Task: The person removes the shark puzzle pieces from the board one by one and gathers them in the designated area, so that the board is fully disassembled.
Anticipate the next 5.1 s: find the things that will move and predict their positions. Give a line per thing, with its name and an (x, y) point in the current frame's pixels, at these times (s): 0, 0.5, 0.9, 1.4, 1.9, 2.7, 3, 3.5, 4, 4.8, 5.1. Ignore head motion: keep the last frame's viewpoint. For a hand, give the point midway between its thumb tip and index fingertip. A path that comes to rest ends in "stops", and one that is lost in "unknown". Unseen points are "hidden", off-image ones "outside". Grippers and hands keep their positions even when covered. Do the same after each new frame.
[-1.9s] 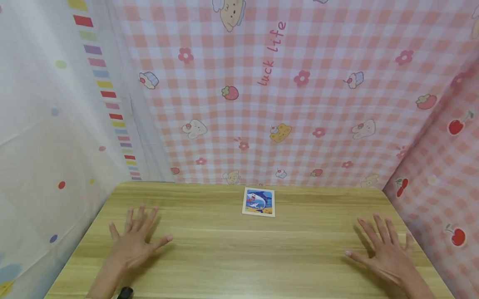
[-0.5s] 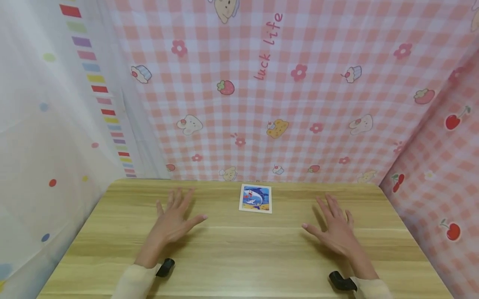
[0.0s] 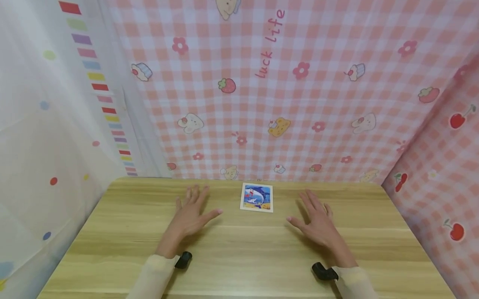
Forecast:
square shark puzzle board: (257, 198) (257, 198) (257, 198) (256, 197) (257, 199) (255, 210) (255, 214) (254, 221) (255, 229) (253, 241) (254, 242)
light blue corner puzzle piece: (266, 190) (266, 190) (266, 190) (266, 190) (266, 191) (265, 202) (265, 204) (263, 211) (264, 219) (263, 229) (263, 230)
dark blue edge puzzle piece: (257, 189) (257, 189) (257, 189) (257, 189) (257, 191) (256, 202) (255, 204) (254, 211) (255, 219) (253, 229) (254, 230)
blue and white corner puzzle piece: (249, 190) (249, 190) (249, 190) (249, 190) (248, 192) (246, 203) (246, 205) (245, 212) (245, 220) (243, 230) (243, 231)
blue patterned edge puzzle piece: (266, 198) (266, 198) (266, 198) (266, 198) (266, 199) (265, 210) (265, 214) (264, 221) (265, 228) (264, 241) (264, 241)
left hand: (214, 195) (231, 194) (241, 194) (245, 197) (245, 199) (243, 210) (242, 213) (241, 222) (240, 230) (239, 242) (241, 243)
right hand: (290, 203) (278, 200) (270, 198) (265, 200) (266, 201) (266, 212) (265, 215) (266, 223) (266, 231) (264, 246) (264, 248)

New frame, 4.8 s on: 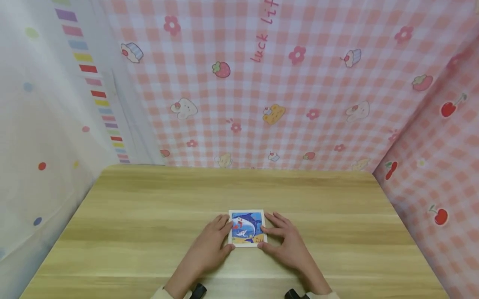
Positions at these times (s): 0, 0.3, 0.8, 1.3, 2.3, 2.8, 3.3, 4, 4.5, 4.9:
light blue corner puzzle piece: (257, 217) (257, 217) (257, 217) (257, 217) (257, 217) (258, 217) (258, 218) (259, 217) (275, 211) (292, 208)
left hand: (233, 229) (235, 230) (250, 229) (252, 234) stops
right hand: (258, 233) (258, 235) (263, 225) (260, 215) (257, 216) (257, 215) (256, 215) (260, 213) (276, 205) (294, 201)

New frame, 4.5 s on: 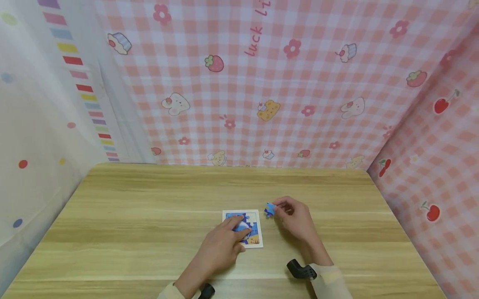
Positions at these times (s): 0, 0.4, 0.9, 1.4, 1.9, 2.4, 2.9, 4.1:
light blue corner puzzle piece: (269, 210) (287, 206) (306, 209) (310, 213) (310, 214) hidden hidden (310, 214)
right hand: (271, 204) (289, 200) (305, 200) (310, 205) (308, 203) (296, 205) (282, 206) (249, 214)

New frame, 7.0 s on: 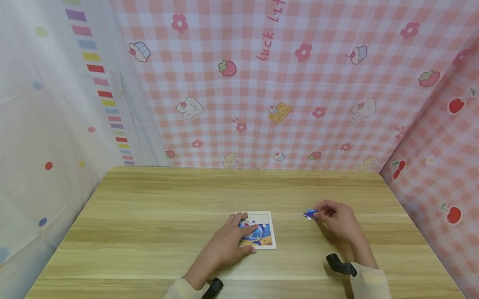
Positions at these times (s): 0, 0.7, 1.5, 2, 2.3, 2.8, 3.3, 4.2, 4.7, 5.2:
left hand: (256, 232) (256, 232) (256, 233) (248, 233) stops
right hand: (310, 209) (307, 211) (308, 204) (291, 207) (281, 208) (262, 213) (250, 215) (246, 216) (246, 214) (246, 212)

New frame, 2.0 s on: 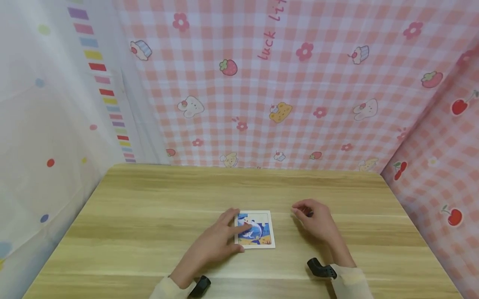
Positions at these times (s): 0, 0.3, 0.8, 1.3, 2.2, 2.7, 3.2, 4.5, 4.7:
blue and white corner puzzle piece: (243, 218) (243, 218) (243, 218) (243, 218) (243, 218) (242, 218) (243, 218) (275, 212) (278, 212)
right hand: (290, 207) (280, 207) (262, 213) (250, 214) (246, 216) (246, 213) (246, 211) (274, 208) (278, 209)

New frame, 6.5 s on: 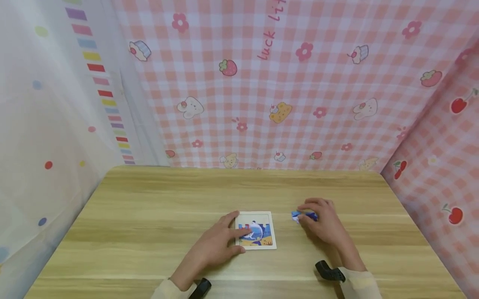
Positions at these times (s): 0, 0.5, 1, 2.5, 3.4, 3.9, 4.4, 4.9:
blue patterned edge puzzle piece: (266, 230) (266, 230) (266, 230) (276, 222) (315, 220) (328, 228) stops
left hand: (247, 235) (247, 237) (255, 241) unknown
right hand: (295, 210) (283, 211) (270, 218) (278, 217) (316, 214) (326, 221) (325, 223) (312, 218)

